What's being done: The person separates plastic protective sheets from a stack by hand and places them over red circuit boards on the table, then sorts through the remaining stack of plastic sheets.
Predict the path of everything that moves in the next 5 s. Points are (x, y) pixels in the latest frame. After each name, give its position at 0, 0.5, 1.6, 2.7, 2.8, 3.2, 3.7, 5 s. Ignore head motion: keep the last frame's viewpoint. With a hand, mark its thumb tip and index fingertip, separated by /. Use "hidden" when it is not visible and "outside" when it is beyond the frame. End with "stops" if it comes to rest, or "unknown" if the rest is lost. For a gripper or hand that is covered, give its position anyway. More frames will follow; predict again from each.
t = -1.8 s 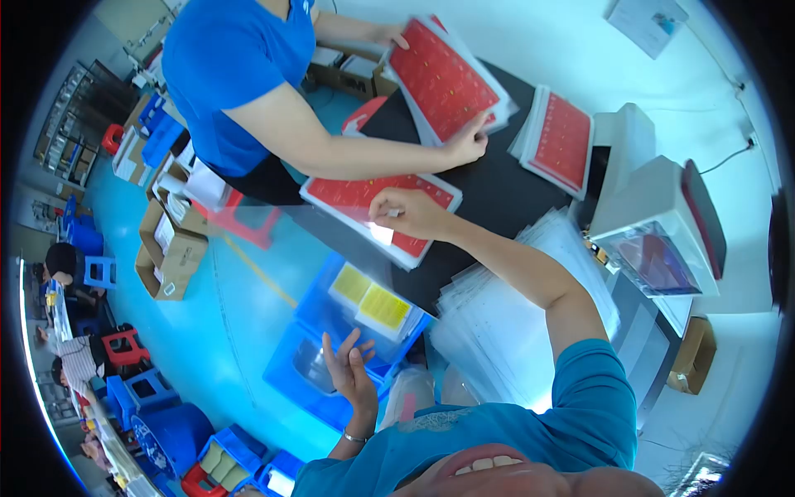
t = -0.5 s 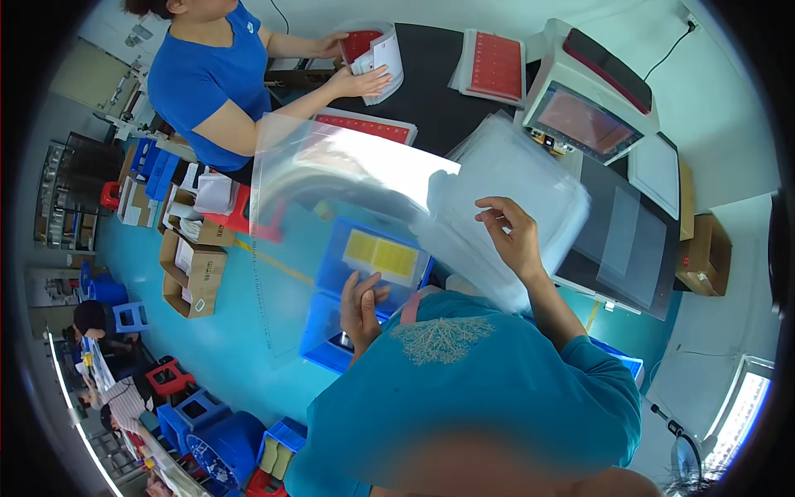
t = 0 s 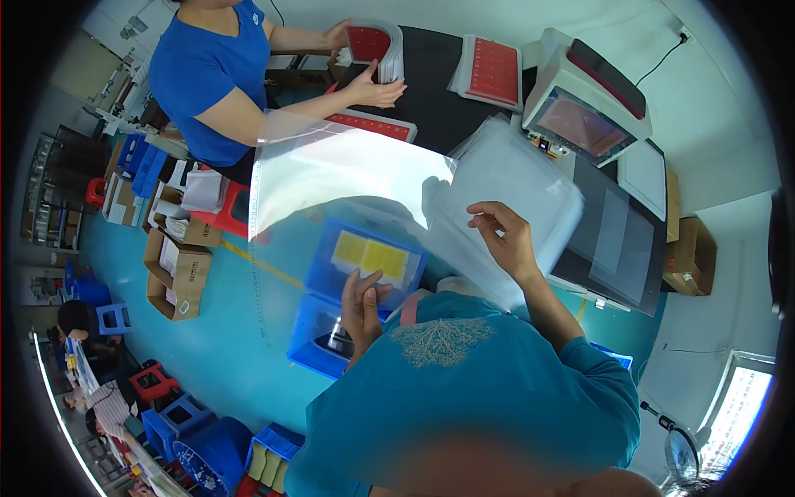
clear plastic protective sheet: (344, 221) (353, 220) (318, 222) (292, 250) (293, 248) (289, 244) (297, 234) (334, 97)
left hand: (371, 289)/(355, 269) (377, 288)/(363, 266) (358, 278)/(333, 260) (335, 284)/(314, 271) (335, 286)/(314, 272) (331, 288)/(311, 274) (339, 282)/(319, 267) (361, 134)/(351, 122)
right hand: (481, 221)/(474, 210) (487, 232)/(479, 220) (685, 452)/(718, 436) (518, 195)/(511, 179) (498, 191)/(491, 177) (463, 173)/(456, 162) (472, 185)/(466, 174) (391, 57)/(387, 61)

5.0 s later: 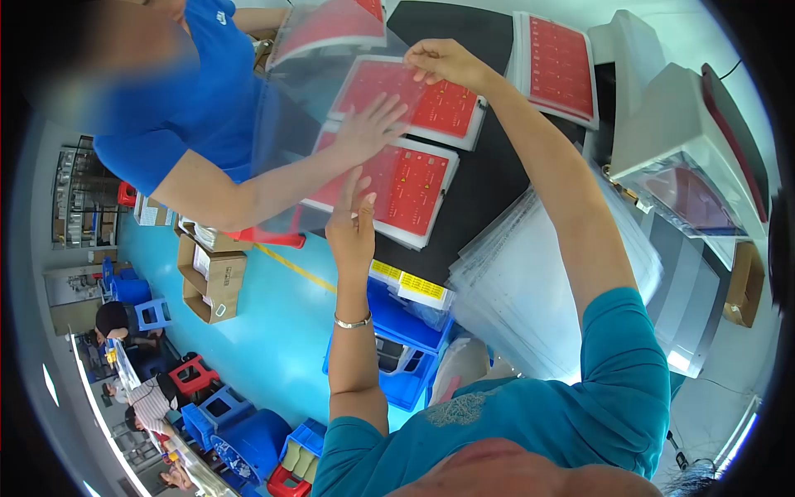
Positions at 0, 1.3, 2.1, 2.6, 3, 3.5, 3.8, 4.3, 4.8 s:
clear plastic protective sheet: (325, 137) (317, 134) (319, 132) (322, 156) (315, 275) (316, 301) (301, 308) (300, 313) (306, 321)
left hand: (372, 193)/(357, 171) (359, 181)/(355, 167) (361, 179)/(357, 165) (358, 189)/(352, 176) (362, 331)/(355, 319) (361, 348)/(357, 336) (357, 354)/(350, 342) (353, 358)/(348, 346) (353, 364)/(346, 351)
right hand: (410, 57)/(405, 62) (403, 67)/(398, 71) (413, 75)/(410, 77) (420, 72)/(419, 68) (393, 110)/(391, 82) (365, 137)/(368, 103) (358, 157)/(363, 120) (366, 137)/(382, 102) (380, 109)/(391, 84)

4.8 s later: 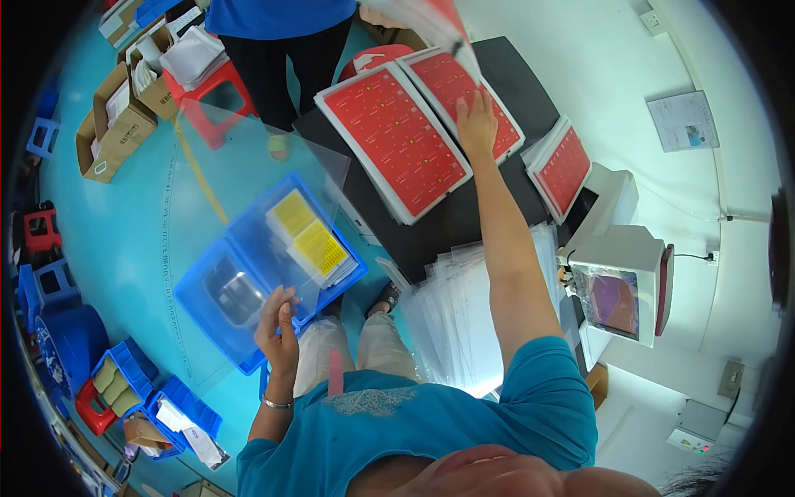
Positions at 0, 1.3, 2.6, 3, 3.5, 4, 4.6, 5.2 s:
clear plastic protective sheet: (251, 230) (288, 208) (275, 205) (293, 195) (300, 216) (295, 216) (249, 202) (398, 95)
left hand: (286, 306)/(281, 288) (310, 316)/(309, 293) (312, 317)/(311, 294) (312, 320)/(311, 296) (320, 325)/(317, 298) (314, 322)/(310, 296) (301, 292)/(289, 270) (390, 170)/(393, 156)
right hand: (460, 99)/(477, 90) (532, 248)/(526, 234) (523, 268)/(521, 252) (525, 274)/(522, 259) (530, 282)/(526, 269) (532, 243)/(528, 232) (521, 101)/(522, 103) (519, 91)/(500, 81)

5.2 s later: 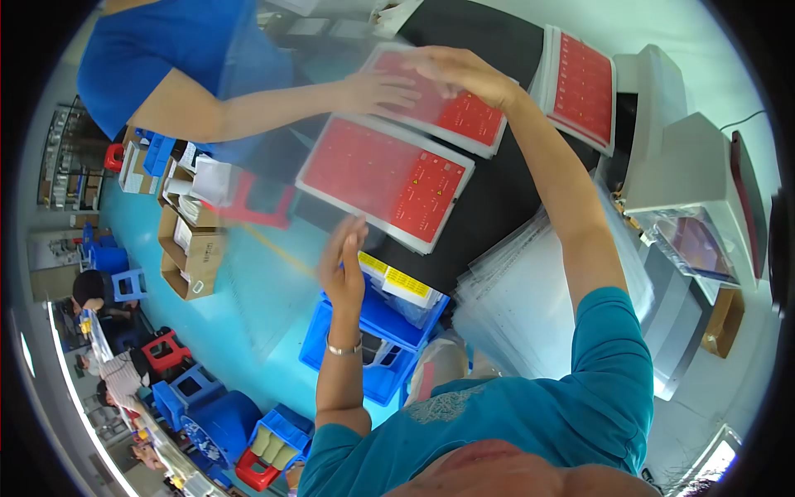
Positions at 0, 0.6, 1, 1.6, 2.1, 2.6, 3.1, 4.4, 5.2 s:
clear plastic protective sheet: (317, 168) (348, 118) (330, 116) (329, 121) (297, 272) (387, 350) (407, 371) (445, 391) (437, 369)
left hand: (351, 236)/(352, 218) (366, 171)/(361, 155) (375, 179)/(371, 163) (373, 179)/(369, 164) (351, 339)/(346, 327) (390, 377)/(393, 367) (401, 380)/(403, 372) (447, 391)/(445, 388) (436, 361)/(438, 360)
right hand: (424, 63)/(411, 62) (425, 60)/(424, 56) (432, 55)/(427, 57) (435, 54)/(429, 57) (421, 51)/(408, 43) unknown

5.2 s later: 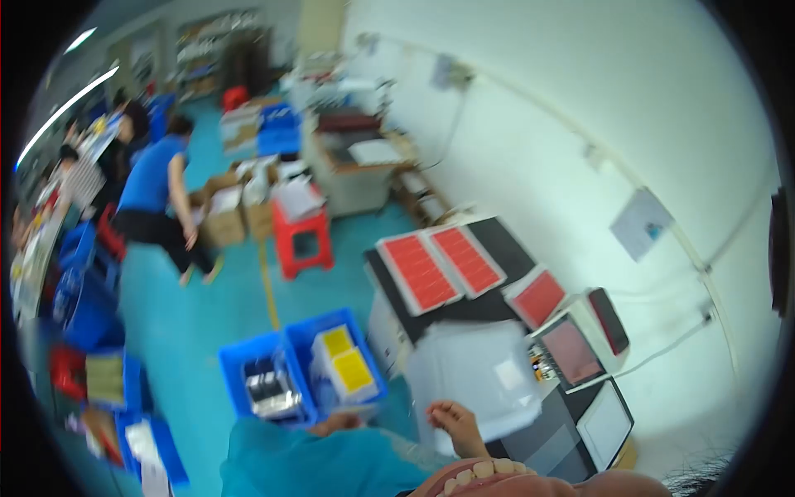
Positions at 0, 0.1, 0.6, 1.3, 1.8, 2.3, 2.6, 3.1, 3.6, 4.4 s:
clear plastic protective sheet: (352, 411) (357, 409) (353, 416) (348, 406) (358, 404) (351, 407) (353, 408) (351, 405) (322, 296) (346, 391)
left hand: (356, 405)/(357, 405) (357, 399)/(359, 399) (346, 421)/(348, 421) (344, 415)/(344, 413) (351, 412)/(351, 410) (349, 414)/(349, 412) (347, 415)/(347, 413) (346, 413)/(347, 411) (310, 296)/(309, 296) (342, 389)/(342, 389)
right hand: (437, 411)/(431, 406) (439, 411)/(433, 406) (447, 418)/(442, 414) (432, 415)/(426, 410) (441, 421)/(434, 416) (436, 427)/(430, 422) (431, 428)/(425, 423) (424, 428)/(420, 423) (416, 427)/(411, 423) (410, 420)/(407, 414)

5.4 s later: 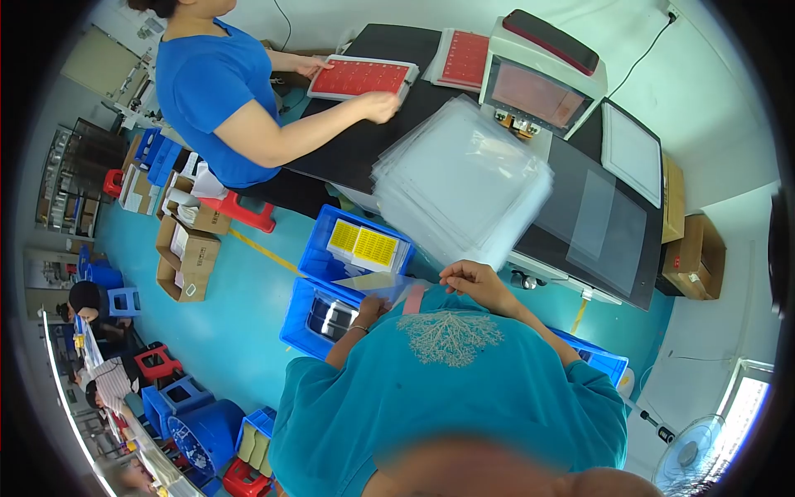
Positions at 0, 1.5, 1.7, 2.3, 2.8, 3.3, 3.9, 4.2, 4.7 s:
right hand: (450, 280)/(443, 275) (453, 277)/(446, 273) (452, 277)/(445, 273) (447, 278)/(440, 274) (445, 278)/(439, 274) (447, 278)/(441, 274) (448, 279)/(441, 276) (448, 280)/(441, 277) (413, 144)/(417, 132)

